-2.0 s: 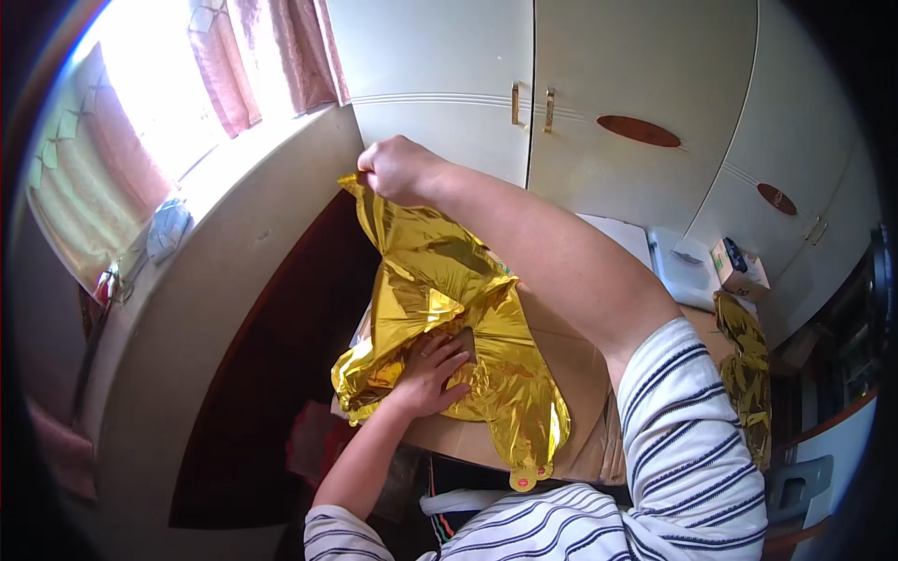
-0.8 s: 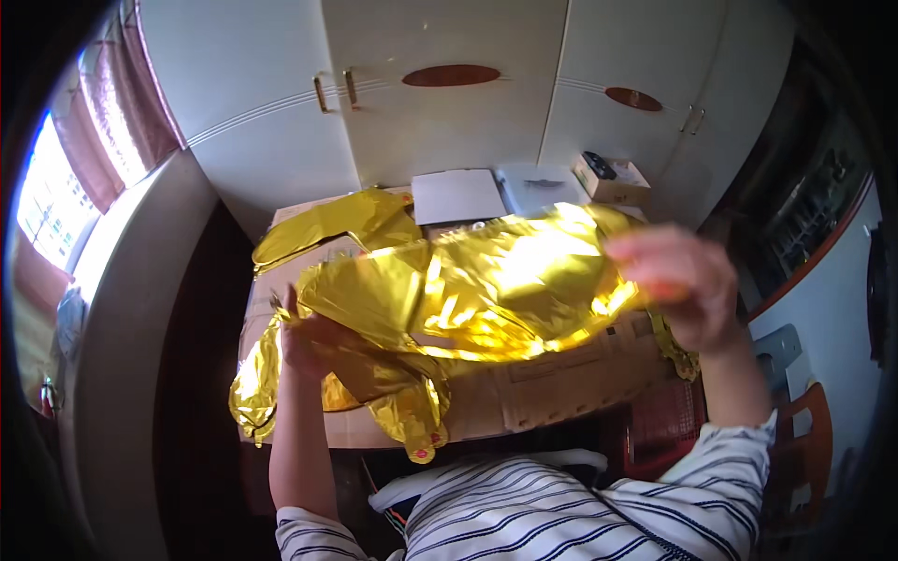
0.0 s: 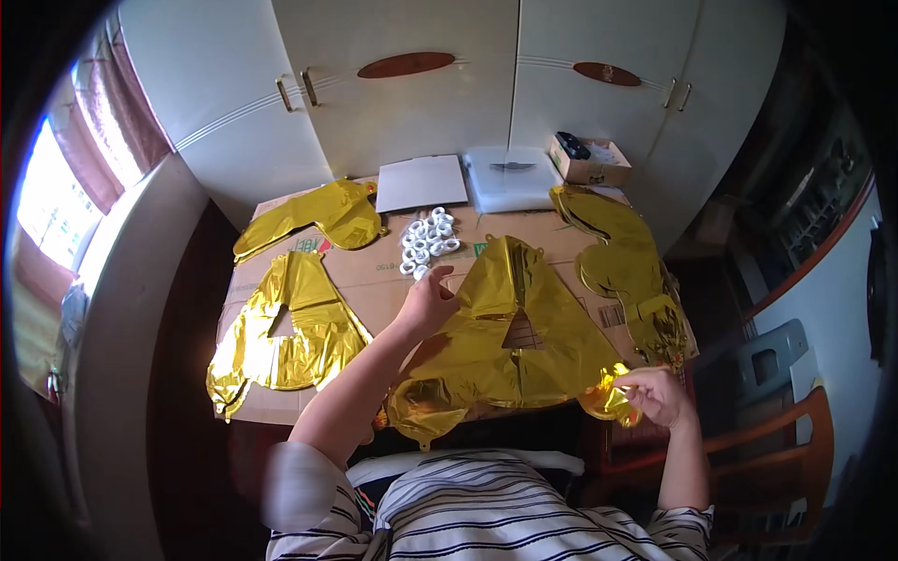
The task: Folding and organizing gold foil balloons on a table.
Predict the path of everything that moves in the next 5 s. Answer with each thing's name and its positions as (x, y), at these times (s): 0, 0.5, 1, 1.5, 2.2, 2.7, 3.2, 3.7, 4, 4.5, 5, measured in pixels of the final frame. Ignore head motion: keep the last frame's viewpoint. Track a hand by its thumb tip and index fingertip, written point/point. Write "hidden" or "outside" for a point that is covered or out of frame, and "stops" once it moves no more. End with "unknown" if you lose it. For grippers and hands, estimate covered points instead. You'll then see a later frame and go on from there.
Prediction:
gold foil letter A balloon: (505, 348) (460, 319) stops
bunch of white ribbon rolls: (428, 240) (428, 240) (426, 237) (401, 252) (379, 257) stops
left hand: (457, 302)/(448, 269) (425, 300)/(418, 283) (436, 284)/(439, 257) (407, 292)/(415, 276) (373, 297)/(378, 283) (404, 323)/(408, 308) (413, 360)/(418, 335) (372, 336)/(367, 324) (293, 365)/(281, 354) (333, 385)/(309, 367) (286, 376)/(263, 360)
right hand: (623, 388)/(621, 382) (523, 295)/(530, 283) (431, 208)/(431, 206) (405, 235)/(405, 234) (404, 220)/(400, 221) (473, 238)/(477, 238) (512, 262)/(509, 247) (506, 247)/(501, 233) (431, 299)/(427, 296) (368, 329)/(375, 337) (370, 342)/(375, 319)

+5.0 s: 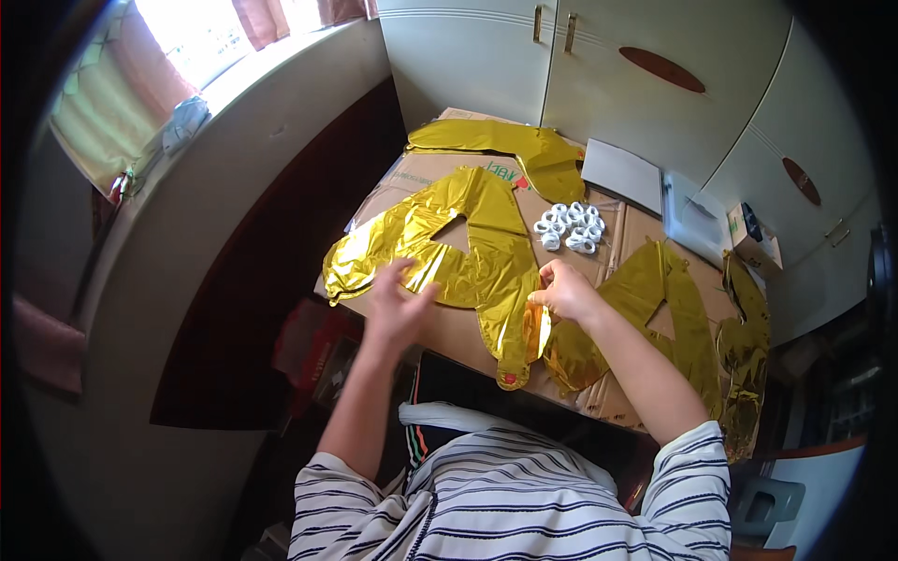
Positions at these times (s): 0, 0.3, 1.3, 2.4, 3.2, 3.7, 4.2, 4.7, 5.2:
gold foil balloon with rounded lobes: (744, 344) (744, 344) (744, 344) (744, 344) (744, 344) (745, 357) (750, 360) (790, 313) (766, 277)
left hand: (433, 288)/(411, 259) (348, 261)/(317, 244) (349, 248)/(327, 227) (485, 224)/(486, 205) (660, 314)/(672, 301) (715, 412)/(722, 408) (717, 411)/(717, 406) (751, 377)/(765, 341) (770, 276)/(774, 288)
right hand: (531, 297)/(542, 277) (517, 302)/(523, 271) (521, 304)/(530, 271) (655, 340)/(663, 322) (752, 416)/(754, 416) (727, 439)/(732, 437) (787, 395)/(787, 398) (831, 309)/(828, 296) (829, 263)/(831, 227)

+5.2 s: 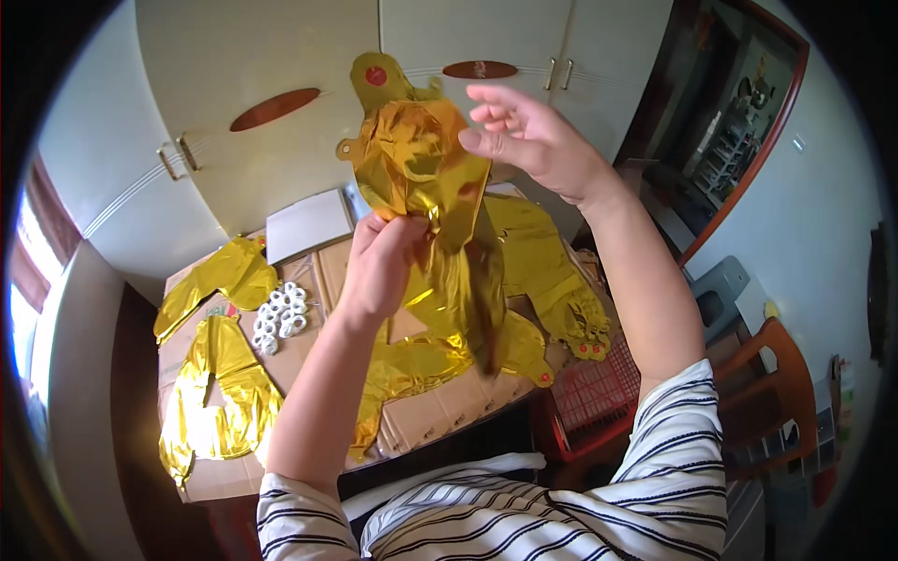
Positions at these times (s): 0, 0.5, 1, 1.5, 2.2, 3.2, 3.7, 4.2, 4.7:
gold foil balloon with rounded lobes: (442, 210) (462, 299) (436, 344) (434, 342) (432, 349) (422, 354) stops
left hand: (417, 219)/(429, 226) (436, 389)/(439, 388) (407, 437)/(386, 397) (391, 437)/(381, 410) (390, 446)/(381, 424) (365, 438)/(357, 419) (362, 428)/(355, 410) stops
right hand: (463, 137)/(474, 90) (424, 198)/(424, 195) (389, 253)/(398, 246) (389, 247)/(396, 244) (378, 258)/(390, 254) (432, 370)/(426, 338) (424, 365)/(414, 337) (418, 389)/(401, 361) unknown

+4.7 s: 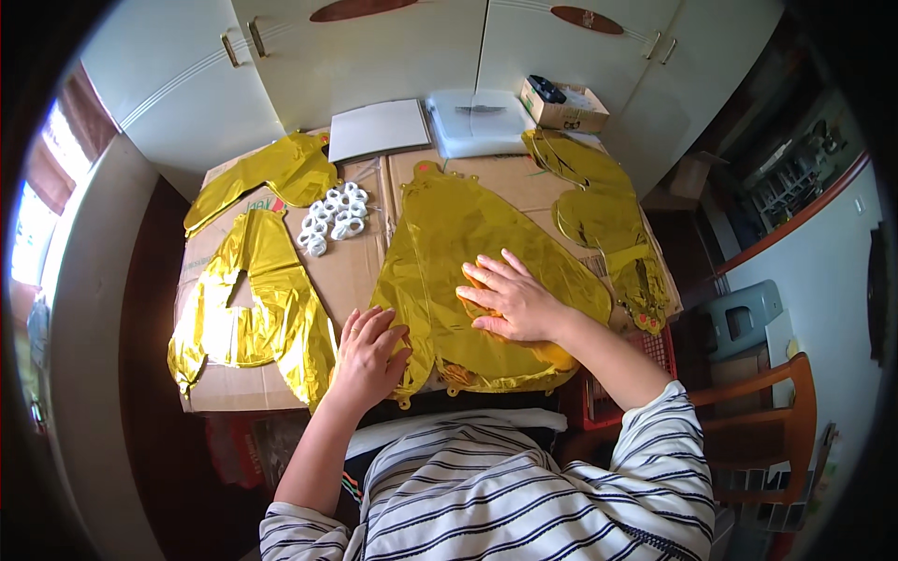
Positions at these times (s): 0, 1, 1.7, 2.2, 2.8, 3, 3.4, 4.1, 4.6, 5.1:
left hand: (404, 352)/(403, 328) (406, 350)/(403, 328) (405, 360)/(403, 334) (394, 353)/(388, 330) (294, 180)/(290, 186) (318, 149)/(306, 156) (323, 142)/(309, 146) (288, 141)/(295, 148) (285, 154)/(287, 164) (282, 150)/(282, 162)

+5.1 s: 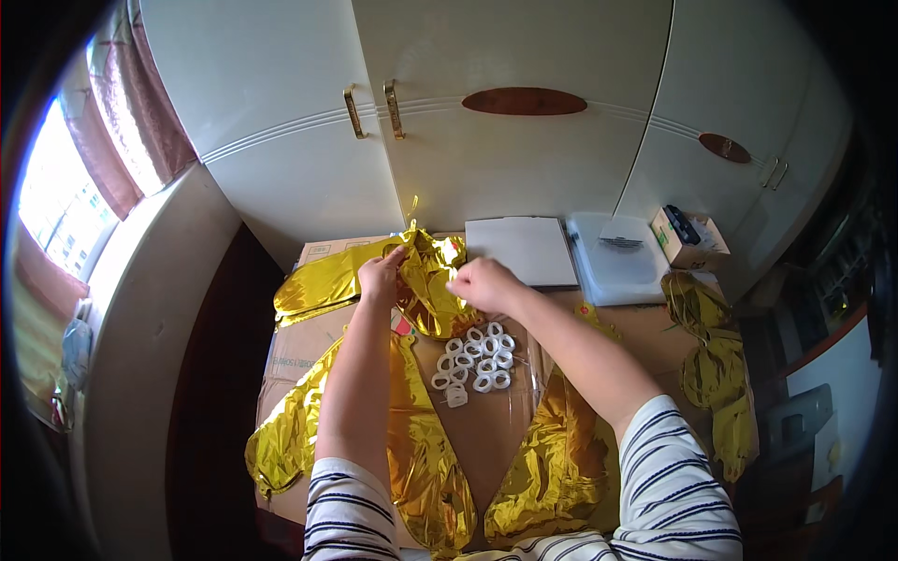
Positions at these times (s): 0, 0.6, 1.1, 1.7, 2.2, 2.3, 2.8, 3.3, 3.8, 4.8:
gold foil letter L balloon: (400, 269) (400, 270) (397, 266) (337, 260) (122, 331) (163, 323) (400, 404) (767, 481) (793, 490) (650, 466)
left hand: (402, 247)/(400, 260) (410, 251)/(391, 241) (428, 248)/(422, 257) (308, 236)/(309, 242) (76, 305)/(82, 315) (113, 284)/(121, 293) (199, 393)/(251, 405) unknown
right hand: (448, 285)/(463, 294) (441, 244)/(460, 246) (422, 232)/(429, 246) (431, 298)/(433, 272) (433, 296)/(432, 268) (433, 284)/(431, 254) (439, 516)/(510, 446) (798, 480)/(828, 421) (839, 443)/(846, 405) (739, 456)/(713, 431)

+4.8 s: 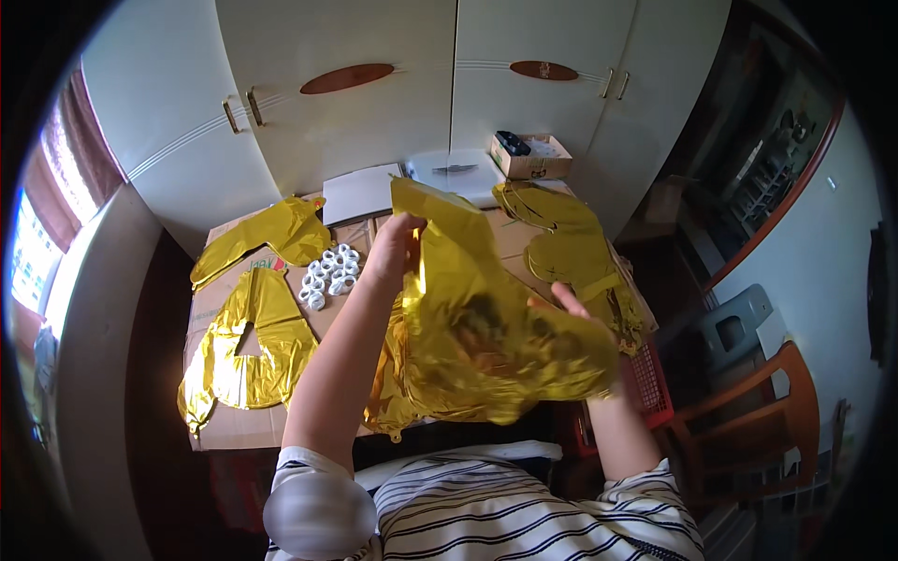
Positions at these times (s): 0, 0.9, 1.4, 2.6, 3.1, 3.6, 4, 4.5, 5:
gold foil letter L balloon: (484, 323) (457, 346) (455, 346) (452, 353) (451, 359) (451, 359) (452, 359) (452, 361) (462, 361)
left hand: (419, 211)/(436, 207) (416, 266)/(396, 245) (416, 269)/(412, 247) (432, 279)/(428, 267) (429, 278)/(424, 265) (425, 279)/(420, 266) (427, 278)/(422, 264) (424, 275)/(421, 265) (440, 330)/(440, 307)
right hand: (596, 306)/(556, 289) (531, 373)/(525, 338) (536, 360)/(528, 335) (541, 367)/(532, 340) (547, 373)/(538, 346) (556, 374)/(572, 369) (534, 394)/(518, 395) (527, 398)/(525, 393) (538, 387)/(539, 382)

